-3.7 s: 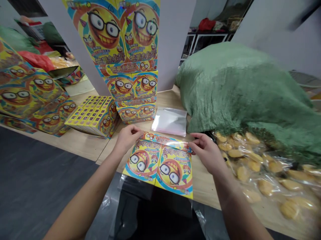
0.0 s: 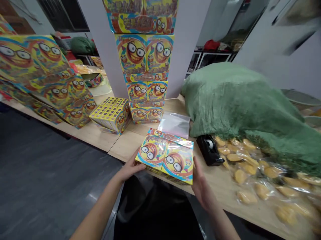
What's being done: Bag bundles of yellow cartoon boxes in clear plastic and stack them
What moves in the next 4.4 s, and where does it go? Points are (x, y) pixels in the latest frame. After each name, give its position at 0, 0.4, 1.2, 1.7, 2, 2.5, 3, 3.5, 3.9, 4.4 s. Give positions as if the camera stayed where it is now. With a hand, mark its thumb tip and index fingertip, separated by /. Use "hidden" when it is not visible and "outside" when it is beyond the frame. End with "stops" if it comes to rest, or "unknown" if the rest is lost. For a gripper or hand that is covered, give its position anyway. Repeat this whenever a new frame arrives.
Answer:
bundle of yellow cartoon boxes: (166, 156) (162, 165) (164, 151) (151, 163) stops
clear plastic bag: (165, 161) (162, 160) (162, 161) (158, 163) (150, 159) (140, 154) (141, 158) (144, 159) (150, 156) (147, 161)
left hand: (145, 165)/(144, 147) (142, 148)/(140, 150) (149, 173)/(157, 161) (147, 151)/(147, 147) (137, 130)/(140, 129) (133, 128)/(132, 124) (139, 138)/(143, 132) (141, 138)/(148, 135) (143, 140)/(150, 136) (144, 143)/(150, 137)
right hand: (198, 174)/(194, 157) (207, 157)/(186, 149) (202, 169)/(188, 171) (172, 187)/(161, 181) (153, 135)/(149, 118) (146, 156)/(131, 152) (142, 136)/(135, 131) (145, 139)/(140, 133) (156, 130)/(152, 129) (151, 138)/(145, 138)

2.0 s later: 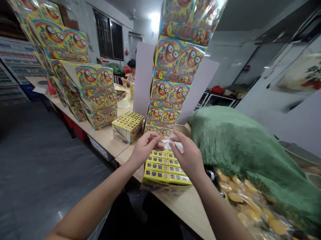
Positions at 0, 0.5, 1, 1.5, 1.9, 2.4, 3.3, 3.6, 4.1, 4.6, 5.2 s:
clear plastic bag: (166, 161) (160, 155) (160, 159) (160, 162) (165, 160) (163, 163) (168, 169) (170, 173) (169, 172) (170, 173) (167, 171)
left hand: (161, 138)/(161, 139) (157, 136)/(155, 135) (160, 145)/(162, 142) (160, 146)/(166, 145) (162, 147)/(166, 146) (163, 149)/(168, 146) (155, 179)/(156, 180) (152, 184)/(154, 186) (152, 186)/(154, 187) (153, 183)/(155, 184) (154, 180)/(158, 181)
right hand: (170, 145)/(170, 132) (165, 157)/(158, 149) (163, 143)/(160, 138) (163, 147)/(160, 142) (173, 142)/(170, 141) (168, 147)/(164, 146) outside/(216, 230) (171, 228)/(155, 213) (171, 183)/(168, 185) (178, 183)/(177, 183) (173, 176)/(175, 182)

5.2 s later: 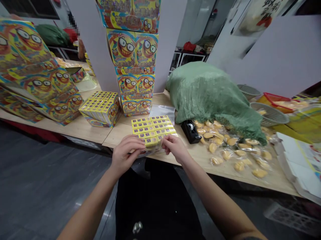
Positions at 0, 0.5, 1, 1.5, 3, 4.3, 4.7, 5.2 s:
bundle of yellow cartoon boxes: (153, 132) (156, 133) (153, 131) (162, 143) (167, 129) (165, 128) (164, 127) (164, 126)
clear plastic bag: (153, 137) (158, 143) (155, 133) (162, 142) (167, 131) (165, 129) (164, 128) (164, 126)
left hand: (142, 149)/(146, 148) (141, 165)/(147, 165) (142, 112)/(144, 121) (157, 110)/(157, 113) (152, 134)/(154, 133) (149, 125)/(148, 126) (148, 124)/(145, 126) (148, 124)/(145, 126)
right hand: (160, 139)/(163, 143) (182, 147)/(184, 152) (180, 132)/(178, 135) (165, 116)/(165, 119) (185, 132)/(183, 133) (184, 124)/(183, 127) (184, 123)/(185, 124) (186, 128)/(184, 127)

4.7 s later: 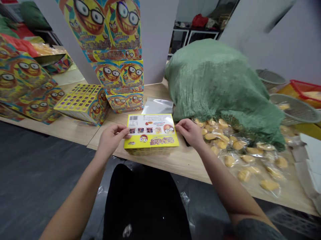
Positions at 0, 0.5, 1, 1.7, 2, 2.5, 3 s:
bundle of yellow cartoon boxes: (151, 133) (149, 133) (151, 132) (149, 129) (150, 128) (151, 127) (148, 123)
clear plastic bag: (151, 133) (149, 133) (151, 132) (149, 129) (150, 128) (151, 127) (148, 123)
left hand: (129, 129)/(127, 130) (130, 129)/(128, 130) (130, 128)/(128, 130) (129, 125)/(129, 127) (129, 125)/(129, 127) (130, 124)/(130, 127) (147, 137)/(143, 121)
right hand: (177, 126)/(179, 127) (177, 136)/(175, 135) (176, 126)/(173, 130) (173, 127)/(171, 128) (173, 126)/(170, 128) (170, 125)/(171, 126) (154, 137)/(155, 123)

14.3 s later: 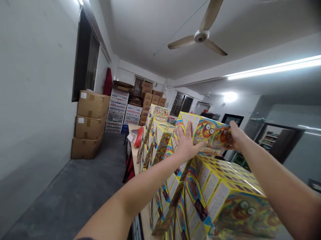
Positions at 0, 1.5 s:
left hand: (207, 142)/(188, 123) outside

